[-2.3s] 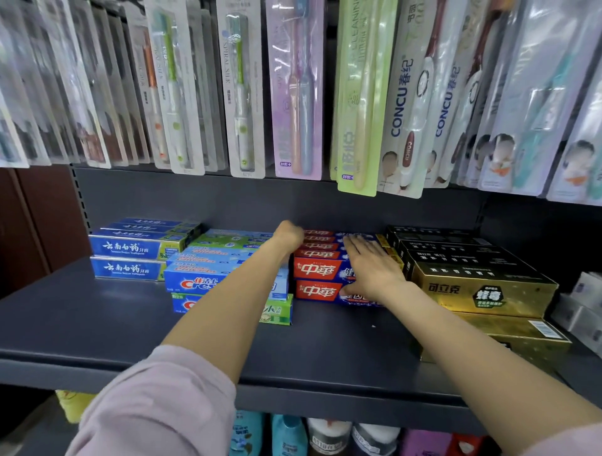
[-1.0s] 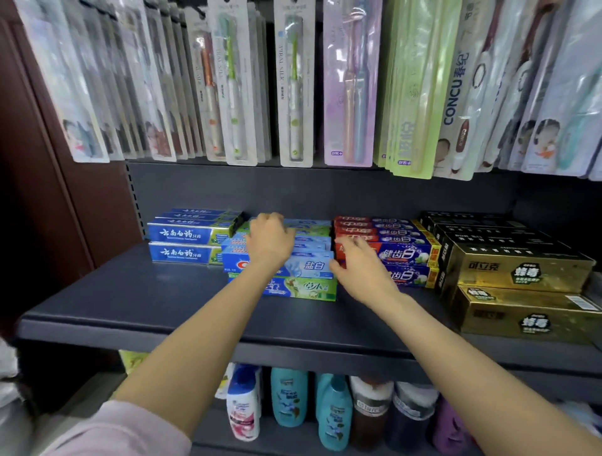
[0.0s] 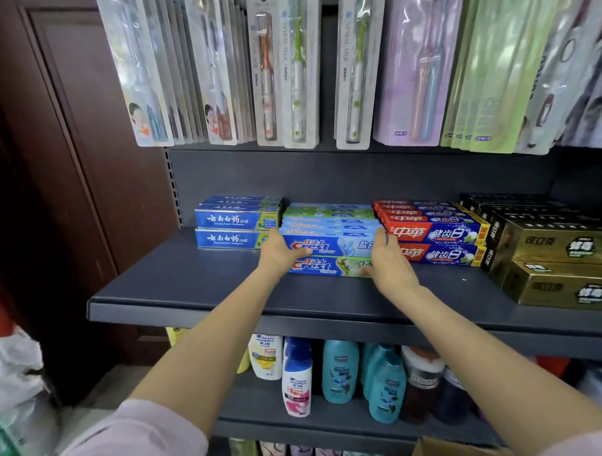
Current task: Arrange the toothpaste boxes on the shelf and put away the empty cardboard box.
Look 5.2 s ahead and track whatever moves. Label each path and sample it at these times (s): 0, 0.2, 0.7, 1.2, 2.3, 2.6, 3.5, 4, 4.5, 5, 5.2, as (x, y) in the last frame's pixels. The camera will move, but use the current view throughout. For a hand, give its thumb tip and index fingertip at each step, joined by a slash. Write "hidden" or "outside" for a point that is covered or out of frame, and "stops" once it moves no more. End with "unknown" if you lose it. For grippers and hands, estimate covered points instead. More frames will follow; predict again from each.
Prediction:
stack of dark blue toothpaste boxes: (238, 223) (238, 223) (238, 223) (238, 223) (238, 223) (238, 223) (238, 223) (238, 223) (239, 223) (250, 225) (252, 225)
left hand: (312, 247)/(282, 233) (315, 247)/(285, 235) (295, 224)/(296, 237) (294, 220)/(290, 226) (300, 221)/(289, 217) (307, 212)/(293, 196) (313, 210)/(304, 209) (273, 212)/(277, 206) (191, 203)/(185, 202) (207, 200)/(216, 211) (211, 200)/(219, 212)
right hand: (366, 267)/(380, 226) (365, 266)/(379, 229) (322, 263)/(341, 214) (314, 234)/(337, 205) (322, 225)/(336, 213) (320, 224)/(335, 212) (321, 221)/(336, 210) (308, 218)/(312, 209) (232, 223)/(242, 198) (228, 233)/(237, 193) (232, 236)/(241, 195)

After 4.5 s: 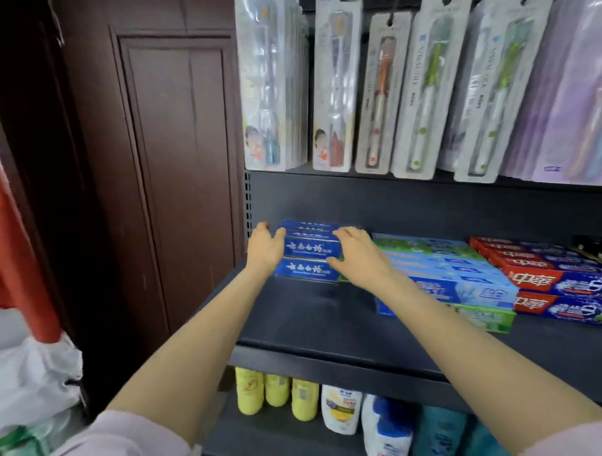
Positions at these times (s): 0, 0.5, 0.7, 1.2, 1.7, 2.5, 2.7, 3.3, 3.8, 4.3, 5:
left hand: (280, 229)/(268, 227) (285, 224)/(294, 237) (288, 225)/(298, 238) (289, 225)/(298, 238) (288, 225)/(298, 234) (274, 222)/(287, 238) (285, 224)/(296, 233) (290, 226)/(294, 228) (296, 226)/(296, 230) (309, 246)/(303, 214) (324, 245)/(323, 229)
right hand: (327, 255)/(334, 227) (310, 262)/(319, 220) (313, 266)/(322, 222) (315, 267)/(322, 219) (316, 267)/(324, 218) (307, 259)/(323, 219) (307, 258)/(322, 218) (304, 258)/(321, 219) (307, 256)/(322, 219) (311, 264)/(322, 220) (348, 253)/(351, 227)

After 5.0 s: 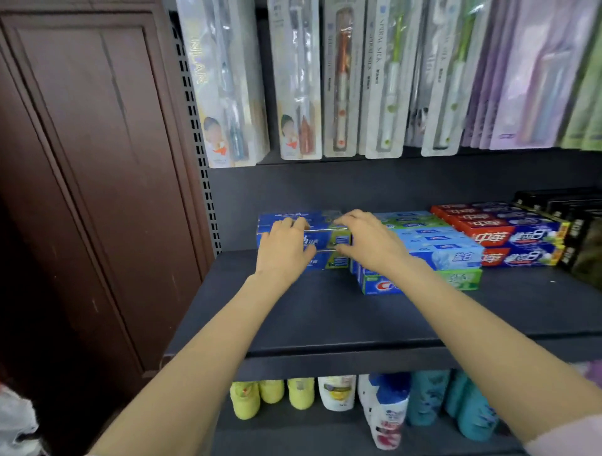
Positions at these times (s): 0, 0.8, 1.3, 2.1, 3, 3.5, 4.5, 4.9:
left hand: (310, 238)/(305, 221) outside outside unknown
right hand: (335, 242)/(333, 215) outside outside unknown

